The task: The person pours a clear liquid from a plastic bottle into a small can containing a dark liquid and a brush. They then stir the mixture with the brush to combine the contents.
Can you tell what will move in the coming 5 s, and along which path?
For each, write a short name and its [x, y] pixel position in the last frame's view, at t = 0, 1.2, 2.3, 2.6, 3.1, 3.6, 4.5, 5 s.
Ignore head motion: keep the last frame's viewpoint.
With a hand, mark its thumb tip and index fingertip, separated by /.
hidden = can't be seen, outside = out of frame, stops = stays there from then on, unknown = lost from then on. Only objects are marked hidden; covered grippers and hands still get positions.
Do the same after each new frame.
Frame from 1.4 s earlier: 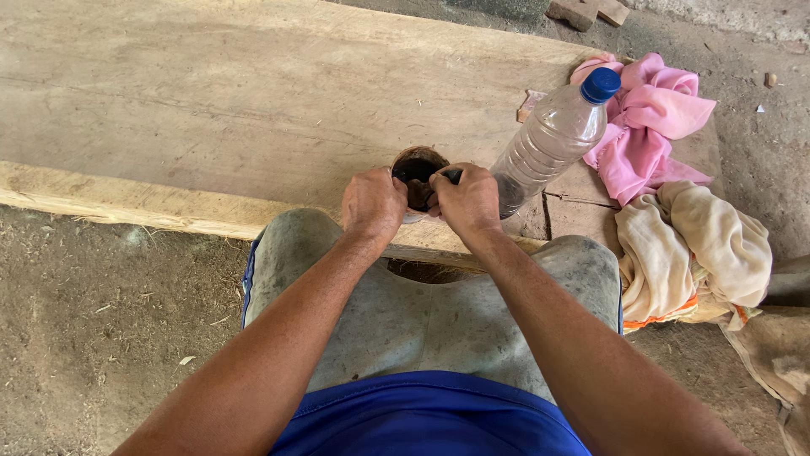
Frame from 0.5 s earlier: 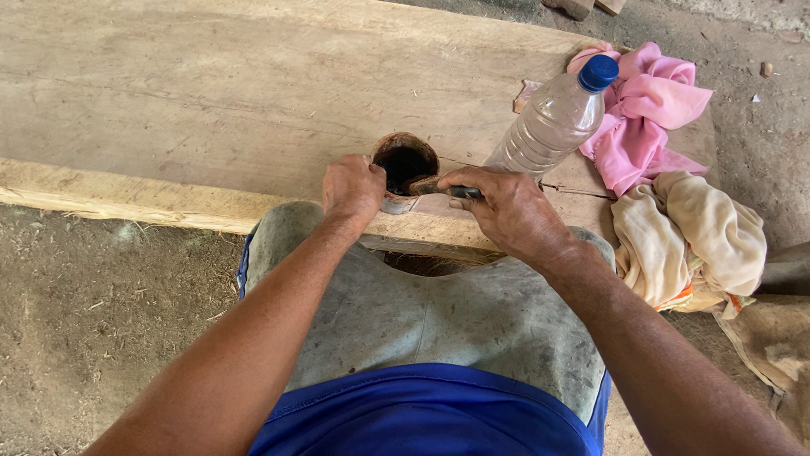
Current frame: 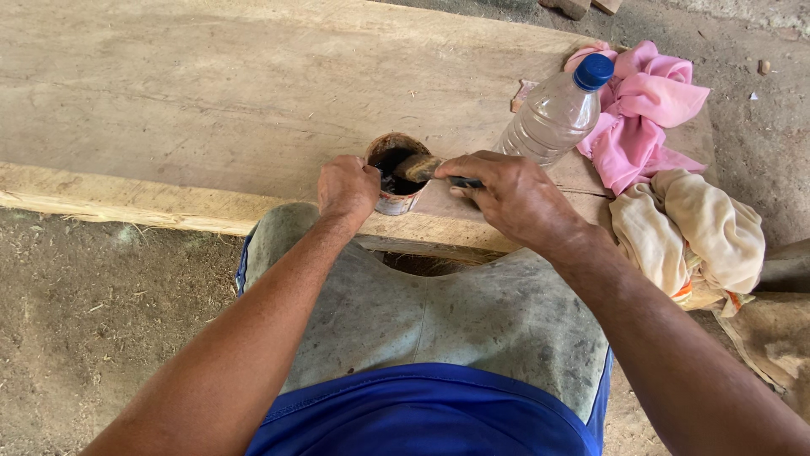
paintbrush with black handle: [437, 172] [456, 153] [449, 166] [456, 182] [464, 176] [437, 207] [470, 172] [483, 166]
right hand: [455, 198]/[441, 177] [470, 151]/[469, 149] [468, 173]/[468, 163] [486, 173]/[482, 176] [498, 164]/[488, 170] [463, 226]/[445, 207] [509, 169]/[498, 174] [510, 169]/[504, 163]

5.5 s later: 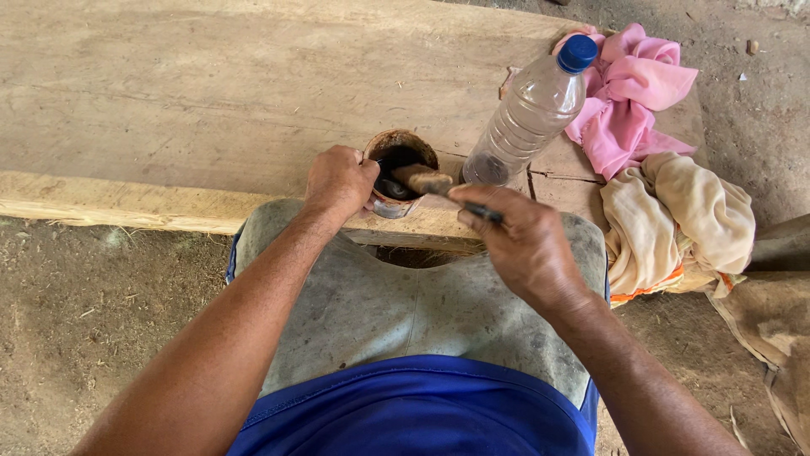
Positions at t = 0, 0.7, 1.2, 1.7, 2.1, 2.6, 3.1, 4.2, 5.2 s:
paintbrush with black handle: [448, 193] [455, 215] [476, 190] [448, 195] [450, 182] [457, 189] [461, 202] [470, 180] [480, 188]
right hand: [469, 221]/[461, 198] [484, 236]/[463, 214] [518, 186]/[514, 192] [461, 226]/[453, 207] [470, 217]/[467, 177] [488, 215]/[475, 182] [489, 228]/[485, 209] [516, 194]/[503, 229] [523, 205]/[508, 233]

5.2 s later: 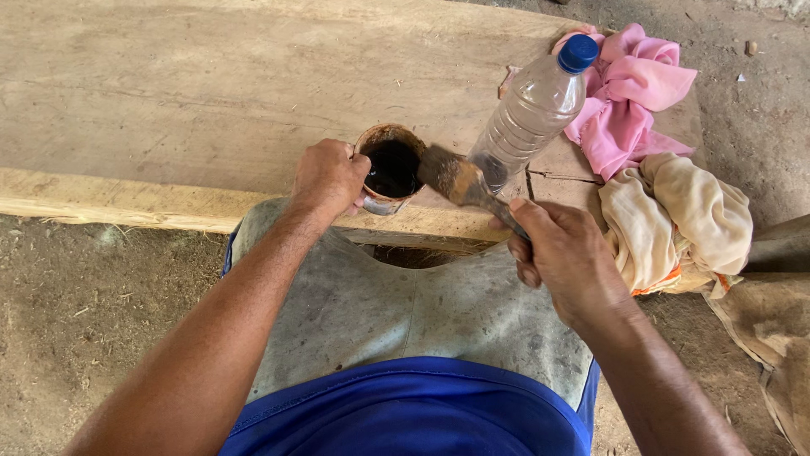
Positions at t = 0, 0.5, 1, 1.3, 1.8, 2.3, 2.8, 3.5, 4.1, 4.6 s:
paintbrush with black handle: [473, 189] [454, 220] [455, 173] [448, 193] [454, 179] [446, 190] [450, 195] [406, 170] [403, 169] [409, 165]
left hand: [363, 160]/[360, 167] [360, 163]/[357, 171] [367, 163]/[362, 176] [361, 158]/[359, 169] [357, 163]/[354, 175] [353, 162]/[351, 170] [353, 160]/[354, 173] [372, 166]/[364, 185] stops
right hand: [516, 205]/[502, 234] [476, 248]/[469, 220] [492, 216]/[488, 182] [487, 222]/[472, 193] [485, 209]/[478, 178] [471, 213]/[475, 192] [472, 215]/[479, 207] [399, 170]/[415, 176] [401, 174]/[411, 176] [410, 177]/[422, 169]

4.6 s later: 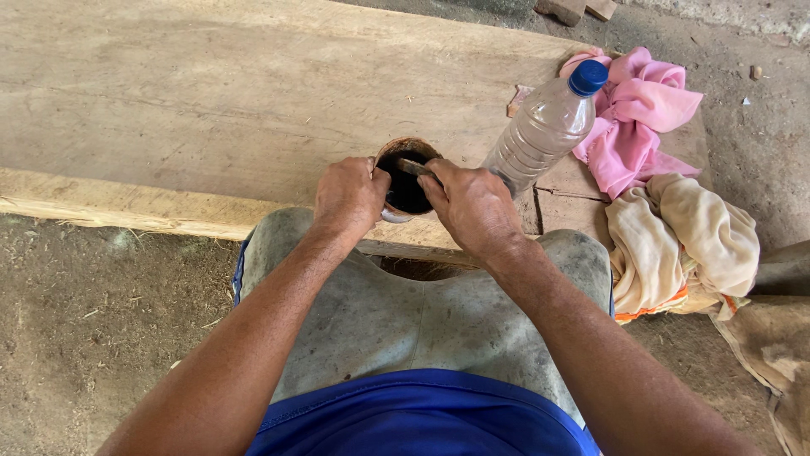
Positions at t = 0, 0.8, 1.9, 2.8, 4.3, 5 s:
paintbrush with black handle: [421, 171] [422, 189] [427, 171] [414, 187] [417, 184] [420, 169]
right hand: [423, 183]/[434, 174] [419, 175]/[424, 193] [432, 155]/[433, 172] [407, 196]/[409, 179] [427, 173]/[425, 179] [418, 178]/[427, 161]

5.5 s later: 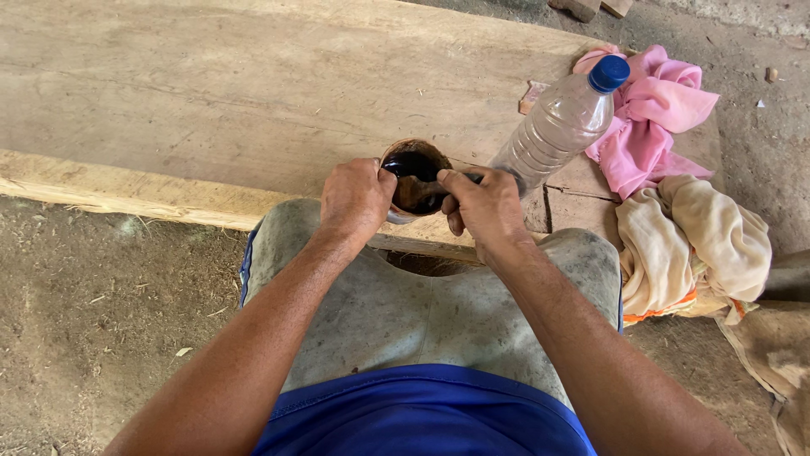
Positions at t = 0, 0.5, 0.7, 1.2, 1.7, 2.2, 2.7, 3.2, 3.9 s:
paintbrush with black handle: [434, 189] [429, 189] [436, 167] [432, 181] [418, 187] [416, 178] [433, 166] [436, 184] [441, 195]
right hand: [443, 173]/[439, 182] [430, 183]/[435, 178] [444, 162]/[444, 164] [436, 176]/[443, 172] [416, 190]/[418, 180] [418, 190]/[421, 173] [432, 172]/[438, 161] [439, 192]/[438, 180] [462, 222]/[442, 193]

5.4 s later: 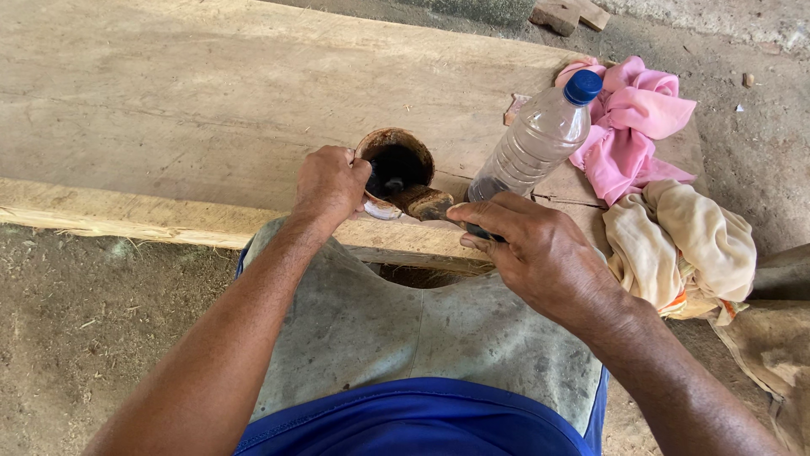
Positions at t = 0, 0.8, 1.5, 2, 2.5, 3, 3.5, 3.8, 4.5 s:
paintbrush with black handle: [445, 212] [445, 184] [481, 182] [448, 197] [446, 206] [462, 202] [449, 194] [462, 201] [462, 210]
small stained can: [394, 172] [397, 177] [399, 179] [401, 182] [403, 178] [399, 183] stops
left hand: [362, 165]/[361, 174] [365, 166]/[365, 174] [369, 168]/[369, 181] [370, 170]/[369, 184] [370, 167]/[368, 178] [369, 172]/[368, 185] [372, 177]/[370, 193] [370, 176]/[369, 188] [371, 173]/[369, 183]
right hand: [475, 243]/[452, 210] [467, 210]/[459, 189] [501, 170]/[497, 176] [463, 215]/[462, 191] [464, 228]/[448, 206] [485, 231]/[467, 206] [468, 209]/[464, 186] [485, 211]/[473, 189] [535, 239]/[473, 209]

